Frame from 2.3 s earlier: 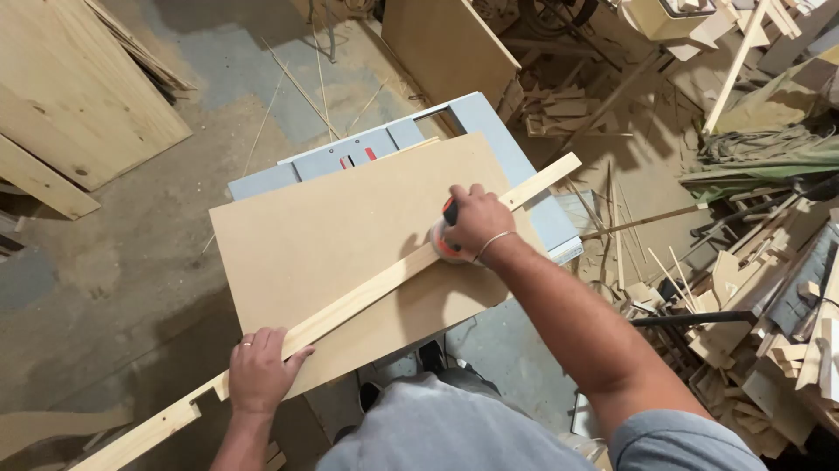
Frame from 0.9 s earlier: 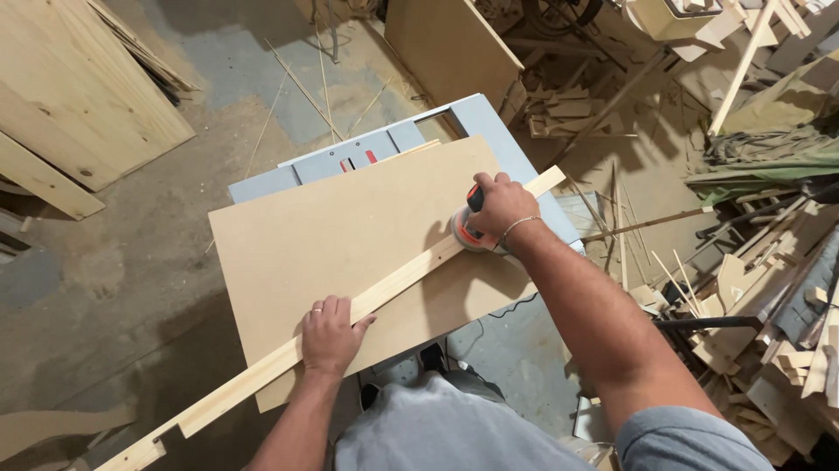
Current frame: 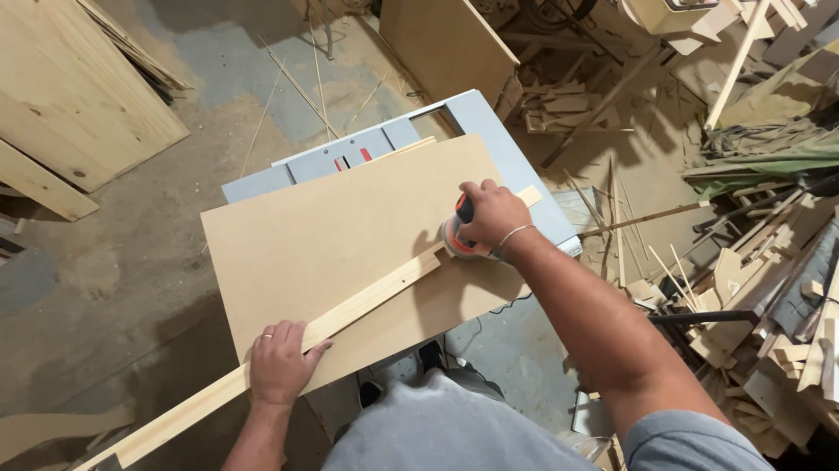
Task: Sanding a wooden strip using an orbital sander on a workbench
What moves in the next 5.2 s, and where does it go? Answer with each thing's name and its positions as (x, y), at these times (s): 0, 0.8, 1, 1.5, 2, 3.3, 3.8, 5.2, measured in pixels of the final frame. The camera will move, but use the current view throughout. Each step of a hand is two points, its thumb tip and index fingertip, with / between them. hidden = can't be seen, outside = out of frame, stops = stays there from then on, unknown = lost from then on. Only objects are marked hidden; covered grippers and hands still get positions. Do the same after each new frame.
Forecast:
orange and gray orbital sander: (467, 229) (491, 216) (510, 208) (521, 201) (516, 200) (504, 204) (466, 226) (505, 209)
long notched wooden strip: (291, 348) (276, 359) (273, 363) (266, 366) (263, 369) stops
left hand: (331, 342)/(301, 331) (319, 356)/(288, 342) (314, 359)/(284, 345) (309, 362)/(279, 346) (306, 361)/(276, 348) (302, 362)/(272, 348) (303, 360)/(273, 348) (304, 367)/(273, 354)
right hand: (468, 229)/(463, 193) (494, 214)/(493, 177) (514, 204)/(514, 165) (524, 192)/(527, 159) (521, 190)/(523, 156) (510, 194)/(509, 161) (463, 220)/(464, 184) (509, 202)/(511, 164)

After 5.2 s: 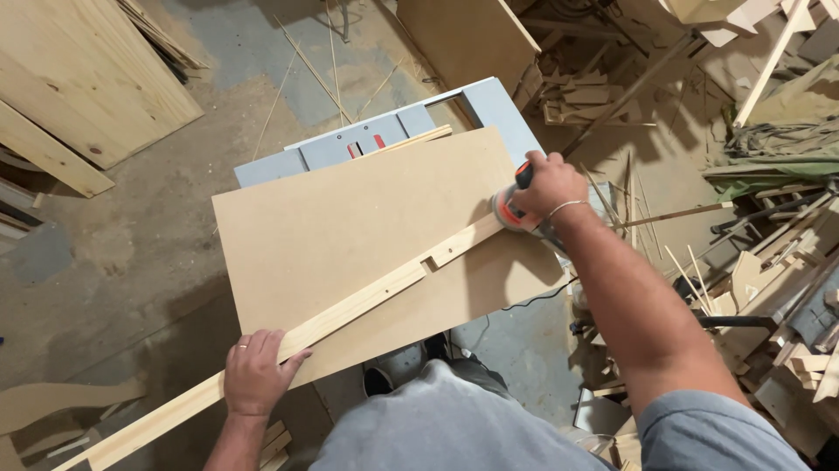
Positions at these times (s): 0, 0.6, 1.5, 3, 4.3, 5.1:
orange and gray orbital sander: (520, 203) (527, 194) (519, 196) (465, 235) (484, 216) (499, 223)
right hand: (524, 195)/(529, 156) (532, 182)/(536, 149) (505, 180)/(514, 165) (450, 222)/(460, 208) (471, 205)/(483, 175) (499, 209)/(511, 188)

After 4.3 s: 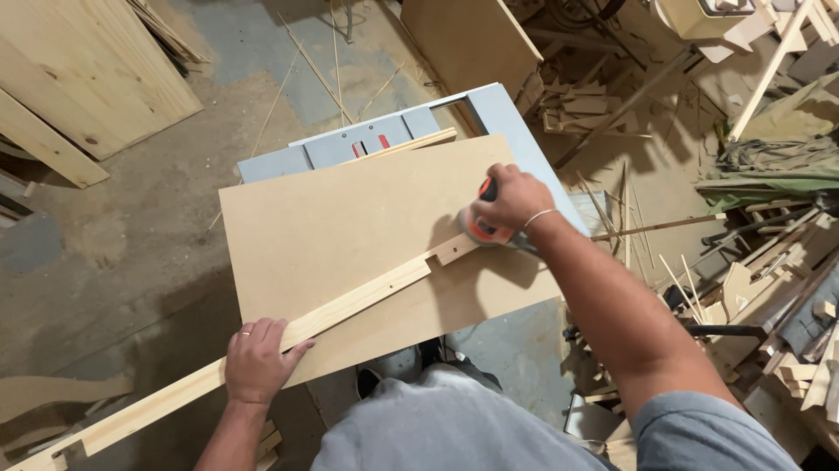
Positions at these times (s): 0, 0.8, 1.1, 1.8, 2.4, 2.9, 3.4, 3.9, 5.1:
orange and gray orbital sander: (490, 217) (505, 225) (536, 209) (522, 211) (490, 225) (477, 232) (472, 236) (460, 240) (457, 229)
long notched wooden strip: (269, 347) (270, 348) (270, 346) (272, 345) (288, 334) (311, 319) (307, 321) (329, 309) (378, 267)
left hand: (313, 343)/(282, 328) (315, 345)/(283, 330) (316, 344)/(283, 329) (317, 342)/(285, 329) (331, 327)/(304, 314) (350, 319)/(322, 304) (255, 367)/(226, 345) (241, 378)/(212, 357) (110, 396)/(82, 415)
right hand: (478, 206)/(490, 177) (506, 211)/(517, 191) (534, 193)/(553, 174) (519, 195)/(535, 176) (484, 213)/(500, 185) (470, 221)/(485, 192) (469, 231)/(478, 201) (459, 230)/(467, 203) (445, 217)/(458, 188)

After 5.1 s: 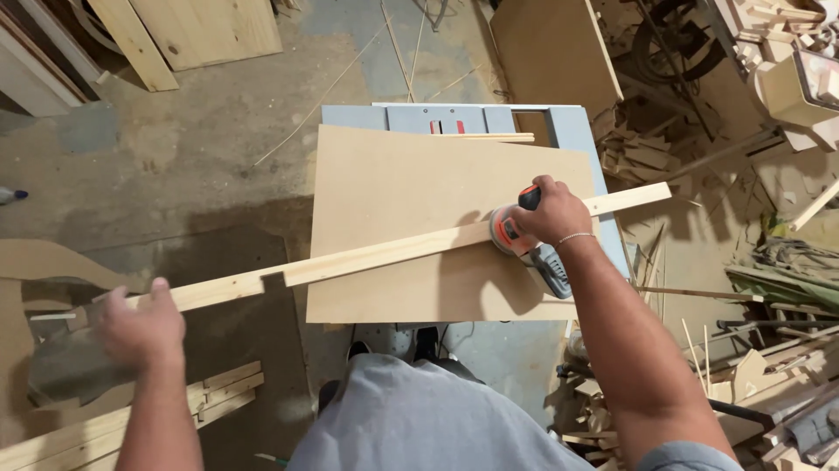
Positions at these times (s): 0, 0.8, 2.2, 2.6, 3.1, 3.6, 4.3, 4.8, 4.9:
orange and gray orbital sander: (522, 228) (476, 218) (477, 208) (541, 197) (509, 212) (436, 234) (528, 211) (565, 213) (547, 214)
long notched wooden strip: (426, 243) (499, 206) (520, 207) (520, 211) (520, 210) (504, 216) (469, 242) (478, 238) (474, 236)
left hand: (157, 281)/(127, 290) (268, 284)/(249, 278) (341, 297)/(305, 275) (343, 298)/(306, 271) (343, 298)/(314, 268) (330, 300)/(295, 284) (272, 333)/(232, 322) (235, 330)/(238, 310) (227, 323)/(236, 315)
right hand: (517, 212)/(535, 189) (466, 202)/(483, 171) (479, 211)/(482, 164) (546, 182)/(556, 150) (508, 210)/(519, 167) (423, 234)/(433, 205) (527, 212)/(542, 169) (561, 206)/(590, 176) (540, 212)/(568, 175)

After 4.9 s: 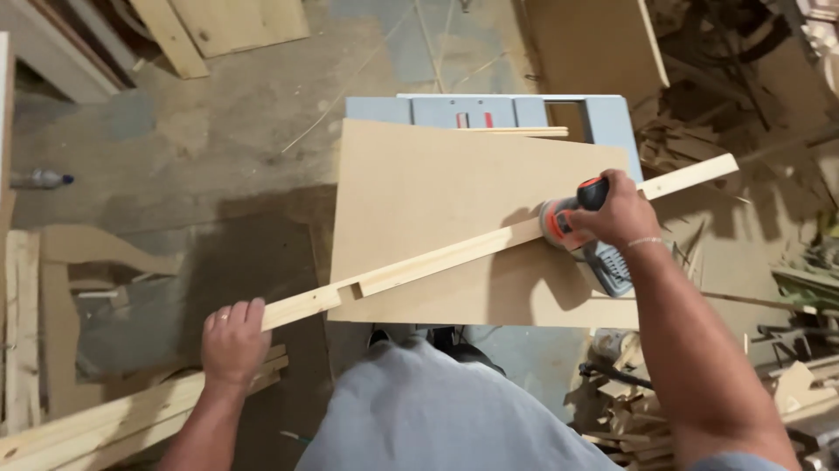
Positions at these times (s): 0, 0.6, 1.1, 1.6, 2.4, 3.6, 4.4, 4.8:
orange and gray orbital sander: (578, 220) (392, 279) (399, 269) (490, 228) (401, 255) (569, 213) (610, 200) (677, 183)
long notched wooden strip: (498, 239) (499, 234) (507, 227) (505, 230) (508, 223) (547, 224) (529, 221) (541, 211)
left hand: (249, 321)/(258, 312) (273, 321)/(259, 314) (277, 329)/(271, 322) (292, 311)/(270, 316) (326, 301)/(297, 299) (337, 300)/(306, 298) (392, 279)/(362, 277) (374, 279)/(346, 273)
right hand: (570, 219)/(603, 178) (384, 299)/(379, 243) (388, 289)/(389, 235) (480, 233)/(498, 181) (396, 269)/(397, 214) (561, 215)/(585, 167) (608, 205)/(616, 164) (678, 183)/(692, 145)

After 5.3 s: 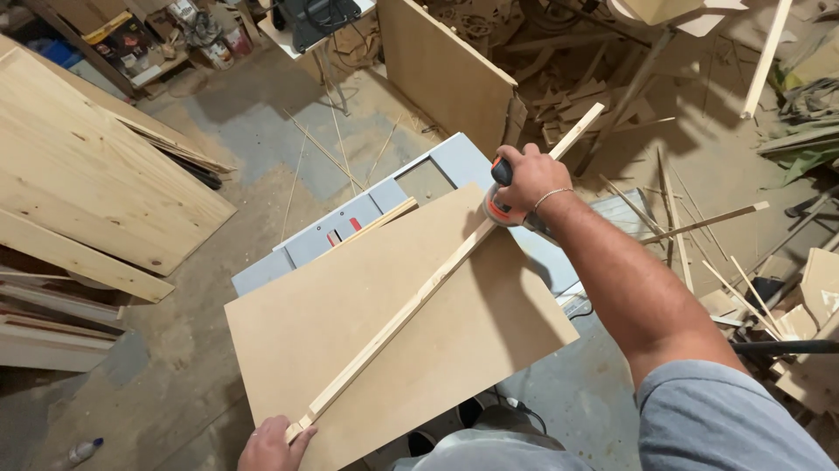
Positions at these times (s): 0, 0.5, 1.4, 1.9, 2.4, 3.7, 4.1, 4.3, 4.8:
orange and gray orbital sander: (506, 196) (508, 193) (510, 190) (508, 190) (502, 196) (386, 306) (333, 353) (293, 398) (306, 389)
long notched wooden strip: (446, 268) (450, 265) (452, 262) (453, 261) (450, 262) (418, 282) (409, 289) (397, 299) (391, 322)
left hand: (313, 429)/(286, 439) (314, 430)/(285, 440) (314, 429)/(286, 440) (314, 429)/(285, 438) (314, 428)/(286, 437) (313, 427)/(284, 431) (311, 427)/(283, 432) (304, 437)/(281, 435) (282, 441)/(273, 442)
right hand: (505, 192)/(500, 163) (505, 186)/(500, 158) (509, 185)/(504, 157) (511, 185)/(505, 156) (502, 191)/(496, 163) (384, 318)/(367, 275) (334, 367)/(312, 326) (295, 416)/(269, 376) (307, 403)/(288, 359)

